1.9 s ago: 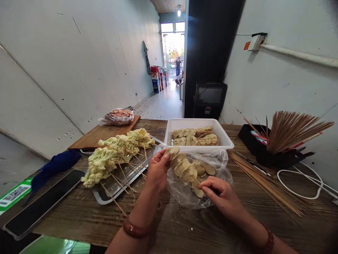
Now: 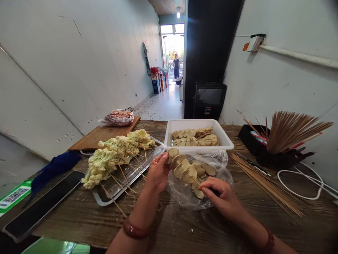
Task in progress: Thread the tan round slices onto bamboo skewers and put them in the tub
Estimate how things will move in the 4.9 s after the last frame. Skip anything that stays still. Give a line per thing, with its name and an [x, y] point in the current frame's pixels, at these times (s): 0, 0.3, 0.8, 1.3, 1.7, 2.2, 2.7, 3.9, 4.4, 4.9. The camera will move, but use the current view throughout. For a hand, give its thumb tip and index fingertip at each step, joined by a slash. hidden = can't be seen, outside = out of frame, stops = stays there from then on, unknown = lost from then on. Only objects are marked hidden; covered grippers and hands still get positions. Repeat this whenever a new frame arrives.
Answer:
bamboo skewer of tan slices: [184, 169] [184, 169] [184, 168] [183, 168] [184, 169] [183, 168] [183, 169] [183, 161] [185, 155] [186, 156]
left hand: [170, 154]/[170, 155] [171, 154]/[170, 155] [170, 154]/[169, 152] [171, 154]/[169, 153] [171, 155]/[170, 153] [172, 154]/[171, 153] [173, 154]/[172, 154] [180, 157]/[179, 151] [180, 155]/[186, 154] [187, 161]/[187, 158]
right hand: [202, 188]/[199, 194] [202, 188]/[199, 195] [202, 188]/[199, 194] [201, 187]/[198, 194] [200, 187]/[197, 193] [200, 187]/[198, 193] [200, 188]/[197, 194] [198, 186]/[194, 189] [199, 183]/[196, 187] [198, 182]/[195, 186]

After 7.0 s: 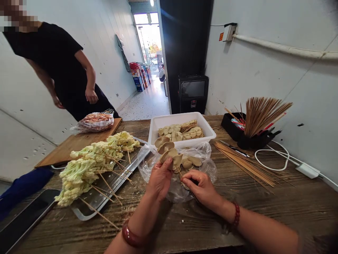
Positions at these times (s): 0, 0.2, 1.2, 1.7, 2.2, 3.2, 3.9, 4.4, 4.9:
bamboo skewer of tan slices: [170, 153] [169, 153] [165, 163] [165, 163] [164, 166] [170, 155] [169, 154] [166, 161] [166, 162]
left hand: [173, 158]/[172, 154] [173, 158]/[173, 155] [160, 153]/[158, 153] [152, 150]/[156, 148] [153, 151]/[151, 152] [170, 156]/[167, 150] [171, 157]/[170, 150] [161, 153]/[159, 148] [160, 153]/[158, 148]
right hand: [183, 179]/[182, 185] [183, 178]/[182, 185] [181, 184]/[179, 190] [181, 185]/[180, 190] [180, 186]/[180, 193] [182, 180]/[180, 185] [182, 179]/[181, 185] [181, 183]/[180, 190] [180, 184]/[180, 190]

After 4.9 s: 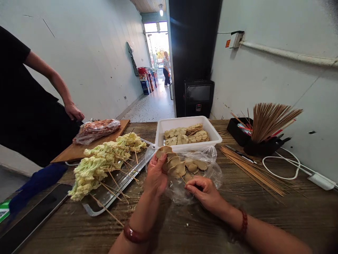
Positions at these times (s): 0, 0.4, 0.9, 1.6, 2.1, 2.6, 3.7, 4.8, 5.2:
bamboo skewer of tan slices: [173, 163] [174, 163] [173, 164] [177, 156] [178, 156] [176, 157] [198, 138] [202, 141] [201, 140]
left hand: [167, 154]/[165, 149] [169, 154]/[167, 149] [161, 152]/[159, 152] [170, 155]/[175, 153] [179, 158]/[179, 155] [166, 152]/[170, 151] [187, 168]/[191, 154] [194, 172]/[199, 155] [191, 171]/[195, 153]
right hand: [186, 186]/[185, 192] [187, 185]/[186, 191] [186, 187]/[185, 193] [189, 180]/[187, 185] [189, 180]/[188, 186] [189, 182]/[187, 187] [202, 164]/[199, 165] [201, 166]/[200, 168] [200, 166]/[198, 168]

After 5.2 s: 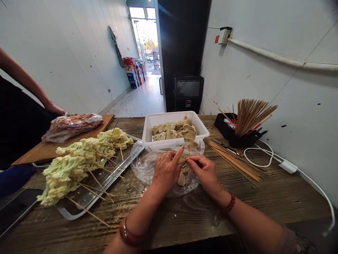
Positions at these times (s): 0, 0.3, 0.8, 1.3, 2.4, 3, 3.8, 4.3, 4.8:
bamboo skewer of tan slices: [189, 135] [187, 133] [161, 155] [163, 156] hidden [167, 129] [169, 125] stops
left hand: [179, 165]/[183, 147] [174, 162]/[180, 153] [146, 147]/[154, 142] [147, 148]/[152, 144] [140, 148]/[152, 147] [143, 148]/[154, 147] [157, 149]/[158, 147] [170, 157]/[171, 153] [170, 157]/[171, 154]
right hand: [188, 160]/[186, 162] [189, 159]/[186, 161] [179, 172]/[176, 177] [185, 167]/[180, 169] unknown

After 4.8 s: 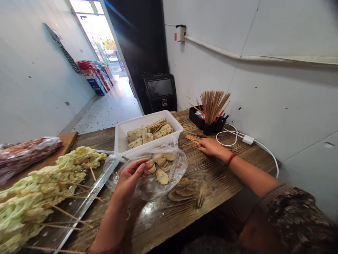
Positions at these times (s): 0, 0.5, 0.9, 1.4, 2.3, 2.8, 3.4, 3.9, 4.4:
bare bamboo skewer: [193, 140] [205, 129] [160, 167] [164, 158] [165, 156] [164, 158] [163, 162] stops
left hand: [147, 164]/[149, 160] [143, 163]/[146, 160] [148, 167]/[150, 164] [151, 167]/[151, 166] [148, 166]/[149, 164] [151, 171]/[152, 167] [151, 170]/[152, 173] [153, 169]/[157, 169] [149, 168]/[151, 166]
right hand: [200, 148]/[201, 149] [208, 136]/[205, 131] [161, 171]/[159, 173] [168, 162]/[166, 163] [168, 161]/[166, 163] [168, 163]/[165, 165] [166, 166]/[164, 168] stops

